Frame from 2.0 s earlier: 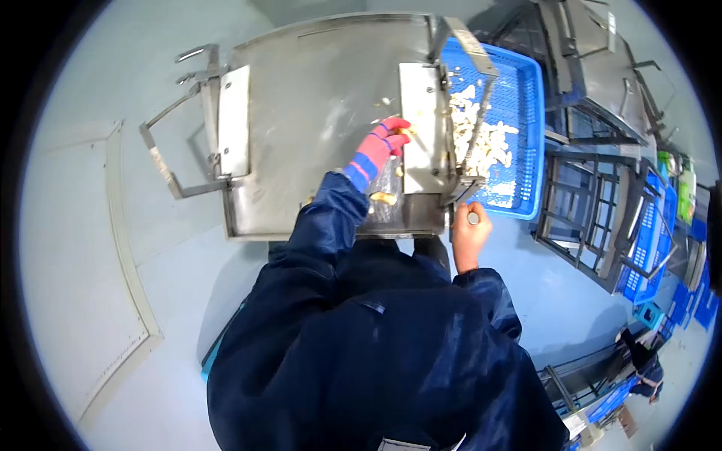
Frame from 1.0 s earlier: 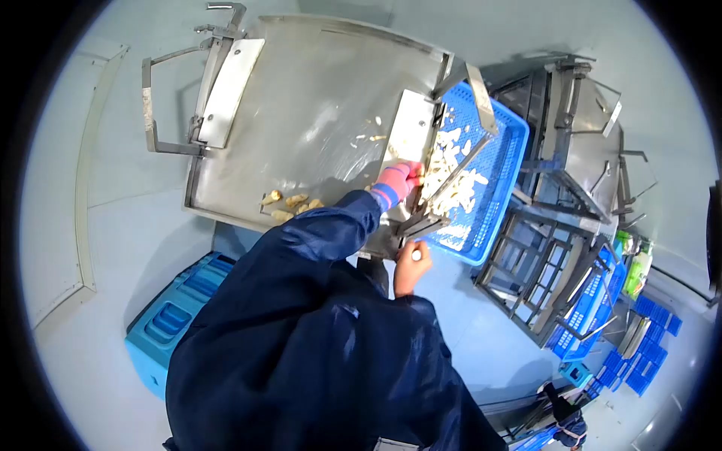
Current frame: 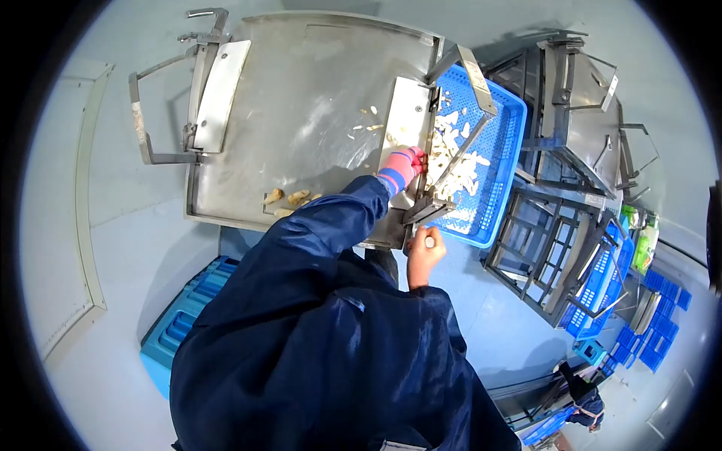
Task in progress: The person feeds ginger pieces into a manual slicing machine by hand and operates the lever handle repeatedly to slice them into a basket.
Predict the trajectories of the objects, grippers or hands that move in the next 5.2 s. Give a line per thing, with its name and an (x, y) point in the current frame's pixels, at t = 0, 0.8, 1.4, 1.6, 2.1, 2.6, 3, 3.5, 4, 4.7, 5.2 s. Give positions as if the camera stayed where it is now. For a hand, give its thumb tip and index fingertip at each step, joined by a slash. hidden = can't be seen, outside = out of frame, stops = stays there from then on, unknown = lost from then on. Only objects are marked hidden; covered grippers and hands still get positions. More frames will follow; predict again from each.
metal slicer lever with handle: (429, 241) (430, 241) (430, 241) (429, 241) (430, 241) (435, 240) (424, 242) (443, 235) (424, 242) stops
ginger piece: (273, 196) (273, 196) (331, 149) (344, 140) (411, 144) (417, 158) (421, 158) (421, 157) hidden hidden hidden
ginger piece: (350, 204) (350, 204) (350, 204) (350, 204) (350, 204) (350, 204) (350, 204) (350, 204) (350, 204) (350, 204) (377, 164)
left hand: (421, 169)/(424, 157) (381, 187)/(385, 163) (277, 174)/(281, 160) (308, 162)/(314, 141) (412, 153)/(413, 139) (417, 166)/(417, 152) (419, 170)/(420, 154) (415, 167)/(420, 154) (417, 161)/(419, 152) (342, 200)/(352, 183) (385, 170)/(383, 161)

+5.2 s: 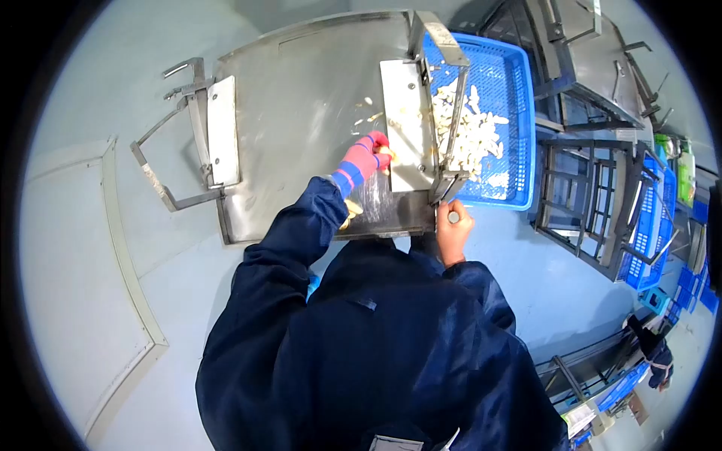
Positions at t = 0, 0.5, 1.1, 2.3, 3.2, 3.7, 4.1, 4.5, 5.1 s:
ginger piece: (386, 152) (425, 137) (429, 135) hidden hidden hidden hidden hidden hidden
ginger piece: (343, 203) (343, 203) (343, 203) hidden (408, 138) (425, 138) (429, 137) (430, 137) hidden
left hand: (392, 156)/(389, 147) (427, 143)/(424, 134) (427, 144)/(424, 129) (441, 130)/(444, 125) (408, 145)/(402, 131) (424, 147)/(423, 132) (423, 144)/(424, 128) (428, 148)/(427, 132) (428, 138)/(424, 129)

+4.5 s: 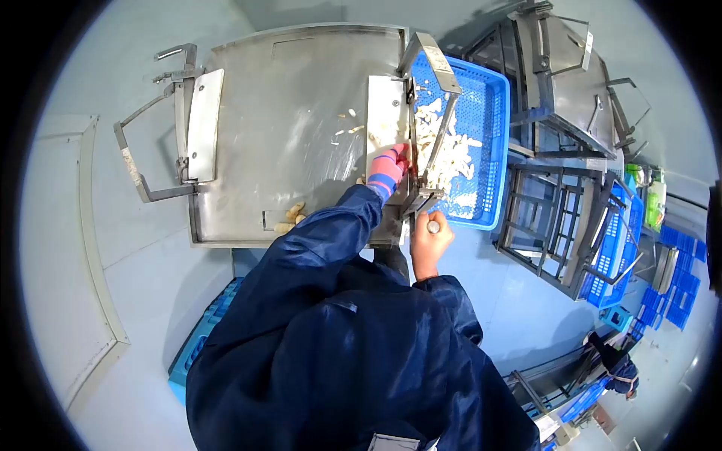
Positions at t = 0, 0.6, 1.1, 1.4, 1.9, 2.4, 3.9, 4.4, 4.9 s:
metal slicer lever with handle: (433, 227) (423, 232) (426, 231) (425, 232) (430, 229) (421, 234) (423, 232) stops
ginger piece: (300, 219) (300, 219) (300, 219) (314, 225) (401, 146) (405, 149) hidden hidden hidden
ginger piece: (294, 211) (294, 211) (294, 211) (294, 211) (294, 211) (294, 211) (294, 211) (294, 211) (400, 144)
left hand: (405, 164)/(405, 149) (406, 156)/(402, 146) (360, 148)/(366, 136) (314, 228)/(318, 217) (405, 155)/(398, 142) (403, 161)/(403, 142) (418, 148)/(413, 143) (292, 207)/(287, 197) (405, 153)/(395, 147)

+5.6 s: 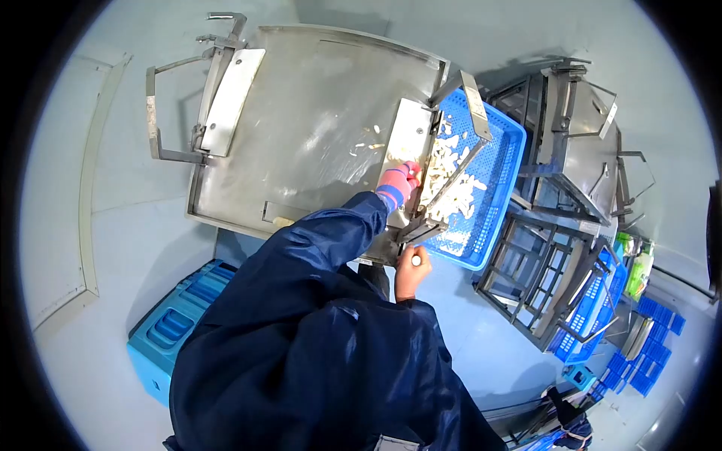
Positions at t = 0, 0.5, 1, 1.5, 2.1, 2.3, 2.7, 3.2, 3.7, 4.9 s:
metal slicer lever with handle: (416, 260) (423, 259) (418, 260) (419, 260) (419, 260) (418, 259) (432, 256) (423, 260) stops
ginger piece: (282, 222) (282, 222) (282, 222) (293, 226) (307, 231) (357, 213) (409, 177) (410, 186) (415, 183) hidden
left hand: (416, 183)/(417, 172) (419, 183)/(421, 173) (414, 174)/(416, 170) (345, 224)/(352, 213) (317, 236)/(317, 229) (363, 216)/(370, 211) (412, 182)/(418, 167) (415, 194)/(416, 178) (417, 189)/(418, 179) (444, 187)/(451, 180)
right hand: (413, 244)/(408, 256) (417, 244)/(414, 255) (412, 247)/(410, 255) (413, 244)/(412, 257) (415, 245)/(413, 257) (416, 246)/(414, 258) (430, 241)/(427, 252) (419, 244)/(419, 254) stops

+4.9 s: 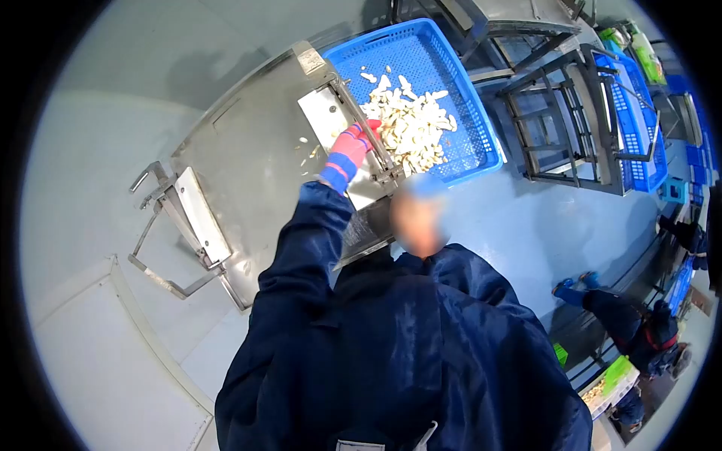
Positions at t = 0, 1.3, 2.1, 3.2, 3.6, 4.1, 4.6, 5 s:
small bunch of ginger scraps: hidden hidden (309, 151) (309, 151) (309, 151) (309, 151) (332, 183) (354, 212)
left hand: (375, 136)/(378, 125) (363, 158)/(357, 140) (364, 150)/(361, 142) (361, 127)/(363, 121) (356, 132)/(324, 119) (287, 109)/(289, 114) (322, 146)/(306, 127) (359, 218)/(354, 205)

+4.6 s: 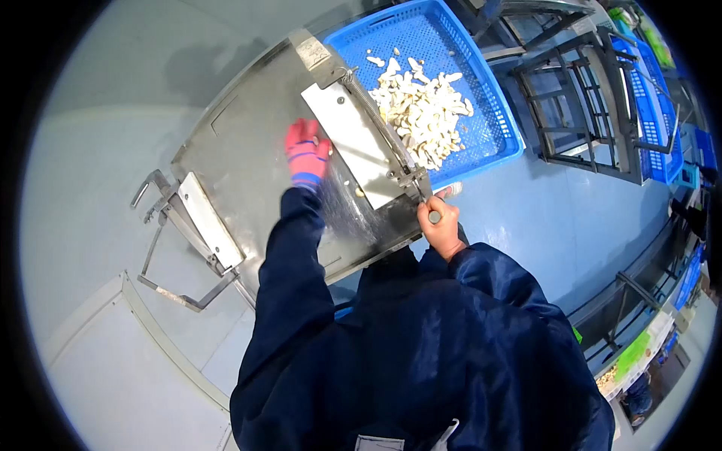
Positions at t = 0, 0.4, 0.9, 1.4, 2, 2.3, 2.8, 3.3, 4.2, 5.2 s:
small bunch of ginger scraps: (346, 180) (370, 211) (336, 198) (336, 198) (336, 198) hidden hidden hidden (364, 248) (384, 258)
left hand: (332, 142)/(312, 123) (377, 218)/(371, 205) (313, 123)/(311, 122) (384, 150)/(394, 145) (403, 151)/(412, 146) (418, 143)/(427, 137) (399, 116)/(392, 105) (288, 167)/(272, 163) (364, 269)/(352, 240) (388, 96)/(388, 89)

